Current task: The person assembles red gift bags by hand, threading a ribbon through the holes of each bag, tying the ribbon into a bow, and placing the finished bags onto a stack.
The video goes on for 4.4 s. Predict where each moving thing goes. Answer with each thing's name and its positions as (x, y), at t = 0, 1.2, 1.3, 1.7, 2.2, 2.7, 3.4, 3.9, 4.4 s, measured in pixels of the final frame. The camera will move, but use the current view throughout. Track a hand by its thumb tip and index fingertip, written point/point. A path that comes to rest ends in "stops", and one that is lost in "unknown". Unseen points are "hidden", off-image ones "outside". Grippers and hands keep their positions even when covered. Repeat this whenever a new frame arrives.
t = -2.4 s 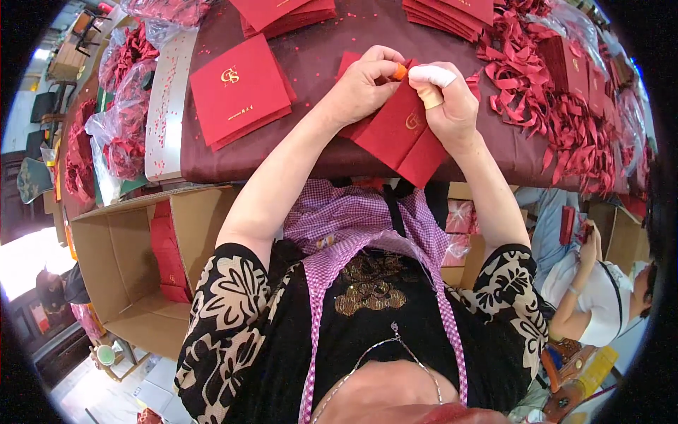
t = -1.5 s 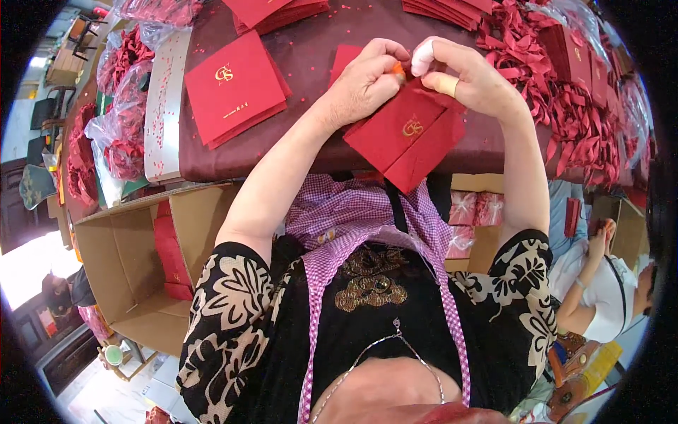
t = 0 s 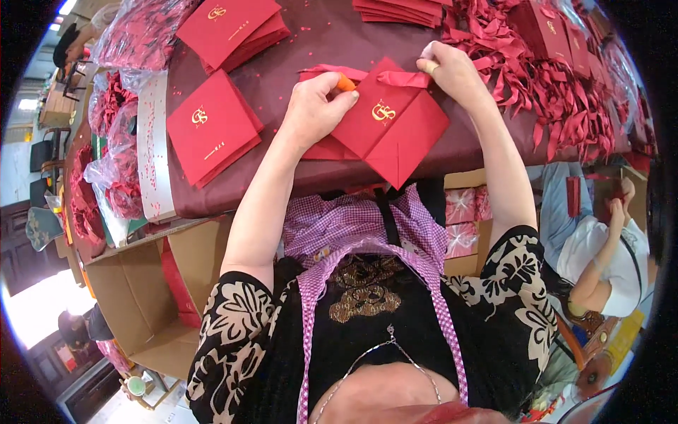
red gift bag with gold logo: (390, 119) (383, 107) (383, 108) (383, 105) (388, 104) (390, 86) (390, 85) (405, 86) (408, 140)
red satin ribbon: (403, 78) (381, 71) (381, 71) (381, 72) (383, 71) (382, 57) (386, 58) (395, 66) (401, 134)
left hand: (353, 96)/(346, 91) (343, 93)/(353, 77) (343, 93)/(353, 77) (347, 93)/(357, 76) (352, 97)/(361, 85) (352, 87)/(360, 69) (357, 86)/(363, 71) (357, 104)/(361, 98) (368, 117)/(371, 114)
right hand: (419, 59)/(430, 57) (375, 105)/(375, 95) (375, 105)/(375, 96) (370, 106)/(370, 97) (368, 104)/(371, 101) (364, 93)/(370, 83) (373, 95)/(381, 91) (377, 110)/(384, 108) (393, 104)/(388, 95)

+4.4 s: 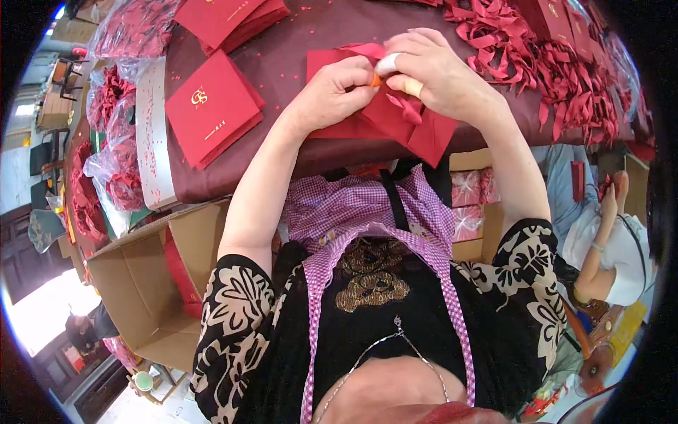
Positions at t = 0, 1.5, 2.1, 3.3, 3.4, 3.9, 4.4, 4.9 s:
red gift bag with gold logo: (413, 114) (391, 181) (396, 103) (373, 87) (373, 87) (374, 94) (377, 102) (388, 108)
red satin ribbon: (406, 108) (411, 152) (337, 43) (317, 38) (318, 38) (323, 41) (328, 47) (338, 51)
red satin ribbon: hidden hidden hidden (474, 53) (473, 54) (468, 55) (472, 60) (477, 72)
left hand: (371, 92)/(374, 90) (384, 136)/(395, 114) (344, 73)/(345, 58) (341, 69)/(342, 49) (344, 70)/(345, 51) (354, 74)/(351, 58) (359, 79)/(360, 58) (364, 89)/(354, 88)
right hand: (397, 78)/(391, 69) (423, 121)/(414, 129) (473, 77)/(474, 65) (416, 60)/(418, 48) (394, 62)/(398, 51) (376, 59)/(382, 51) (376, 65)/(383, 59) (389, 70)/(395, 65)

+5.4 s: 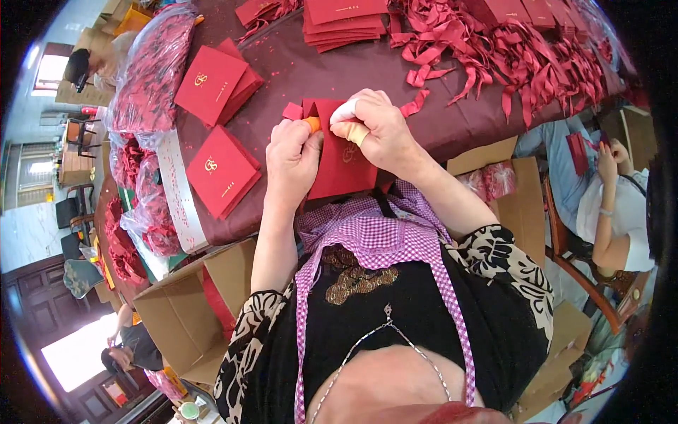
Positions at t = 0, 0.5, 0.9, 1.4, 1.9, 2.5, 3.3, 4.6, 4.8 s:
red gift bag with gold logo: (341, 157) (353, 177) (354, 176) (357, 179) (368, 157) (370, 158) (341, 139) (348, 123) (348, 126)
red satin ribbon: (293, 110) (317, 122) (320, 120) (330, 116) (338, 112) (327, 126) (302, 111) (304, 98) (305, 98)
red satin ribbon: (413, 104) (399, 168) (401, 168) (399, 171) (390, 131) (393, 132) (350, 106) (355, 105) (346, 107)
left hand: (320, 136)/(315, 134) (329, 155)/(326, 151) (329, 148)/(331, 146) (329, 141)/(329, 144) (320, 152)/(300, 129) (254, 135)/(246, 108) (303, 136)/(294, 136) (307, 129)/(302, 128) (308, 126)/(308, 128)
right hand: (340, 127)/(342, 124) (350, 145)/(346, 140) (362, 136)/(351, 136) (362, 140)/(359, 137) (378, 107)/(372, 101) (373, 107)/(366, 104) (392, 118)/(396, 107) (396, 99)/(389, 89) (381, 117)/(374, 107)

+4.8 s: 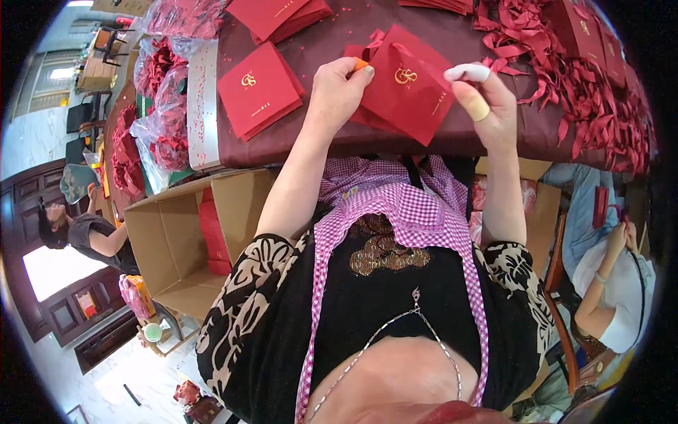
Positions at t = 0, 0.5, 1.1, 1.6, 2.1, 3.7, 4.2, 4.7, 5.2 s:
red gift bag with gold logo: (410, 85) (410, 68) (412, 66) (419, 63) (420, 80) (417, 108) (416, 103) hidden outside
red satin ribbon: (374, 41) (368, 38) (370, 39) (375, 44) (377, 55) (364, 53) (362, 56) hidden hidden
red satin ribbon: (422, 64) (401, 56) (405, 56) (407, 54) (415, 64) (406, 66) (395, 59) hidden hidden
left hand: (369, 70)/(366, 72) (371, 73)/(375, 74) (380, 91)/(383, 79) (383, 94)/(386, 81) (386, 103)/(387, 92) (374, 77)/(383, 56) (360, 59)/(371, 54) (351, 77)/(344, 60) (356, 86)/(346, 71)
right hand: (454, 86)/(450, 75) (400, 97)/(406, 94) (400, 95)/(408, 95) (400, 92)/(408, 94) (406, 109)/(418, 108) (435, 60)/(427, 38) (454, 134)/(416, 110) unknown

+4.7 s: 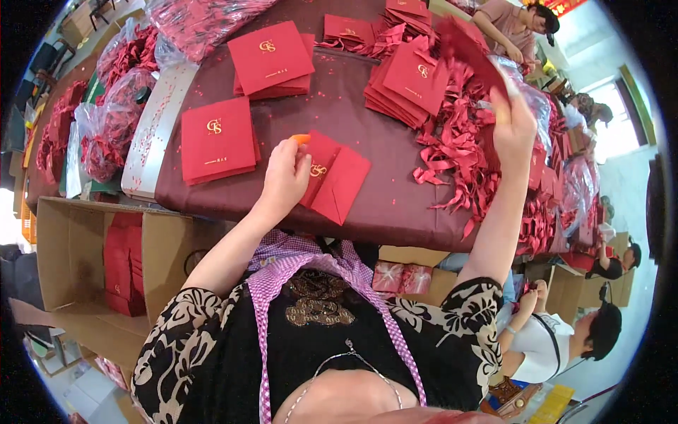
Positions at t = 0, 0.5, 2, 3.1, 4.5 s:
red gift bag with gold logo: (471, 58) (403, 73) (407, 75) (413, 94) (413, 94)
stack of red gift bags with ribbon handles: (407, 85) (407, 85) (402, 97) (402, 107) (402, 107)
left hand: (304, 158)/(303, 141) (303, 167)/(301, 151) (391, 78)/(380, 76) (298, 177)/(284, 157) (299, 176)/(285, 157)
right hand: (487, 90)/(487, 65) (391, 94)/(396, 73) (405, 63)/(427, 53) (410, 187)/(405, 168) (369, 208)/(366, 200)

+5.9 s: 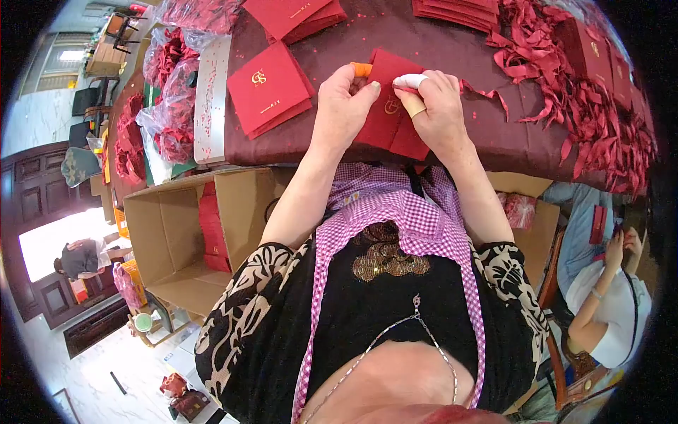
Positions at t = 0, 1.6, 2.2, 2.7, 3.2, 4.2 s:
red gift bag with gold logo: (394, 108) (397, 117) (397, 112) (403, 113) (402, 114) (405, 123)
red satin ribbon: (482, 92) (487, 109) (486, 111) (488, 110) stops
left hand: (375, 86)/(375, 71) (382, 88)/(385, 79) (379, 84)/(381, 76) (382, 86)/(383, 79) (388, 86)/(387, 81) (385, 94)/(386, 84)
right hand: (400, 94)/(402, 85) (411, 97)/(413, 88) (403, 108)/(409, 96) (407, 99)/(411, 96) (405, 99)/(413, 100) (400, 95)/(411, 99)

